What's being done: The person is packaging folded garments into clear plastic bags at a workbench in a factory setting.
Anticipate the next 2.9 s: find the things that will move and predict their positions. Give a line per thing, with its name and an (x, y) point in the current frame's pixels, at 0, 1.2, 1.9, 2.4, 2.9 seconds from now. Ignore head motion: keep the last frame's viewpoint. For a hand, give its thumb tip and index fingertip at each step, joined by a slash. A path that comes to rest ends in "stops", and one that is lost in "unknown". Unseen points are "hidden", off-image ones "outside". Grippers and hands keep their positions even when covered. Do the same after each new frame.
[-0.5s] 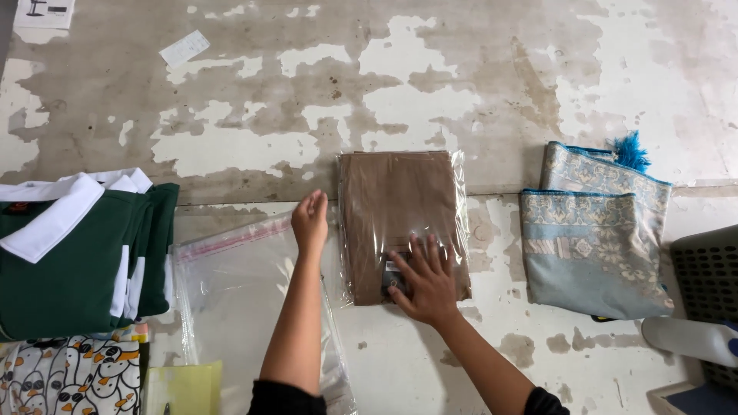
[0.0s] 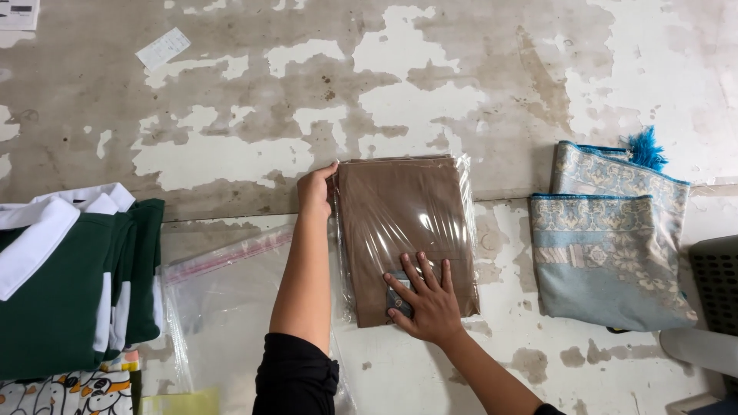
folded brown garment in clear plastic bag: (406, 239) (403, 241) (409, 257) (407, 246) (407, 246)
left hand: (339, 163)/(334, 166) (357, 260)/(351, 272) (435, 318)/(434, 328) (426, 315)/(426, 309) outside
right hand: (386, 310)/(385, 274) (462, 258)/(471, 250) outside unknown

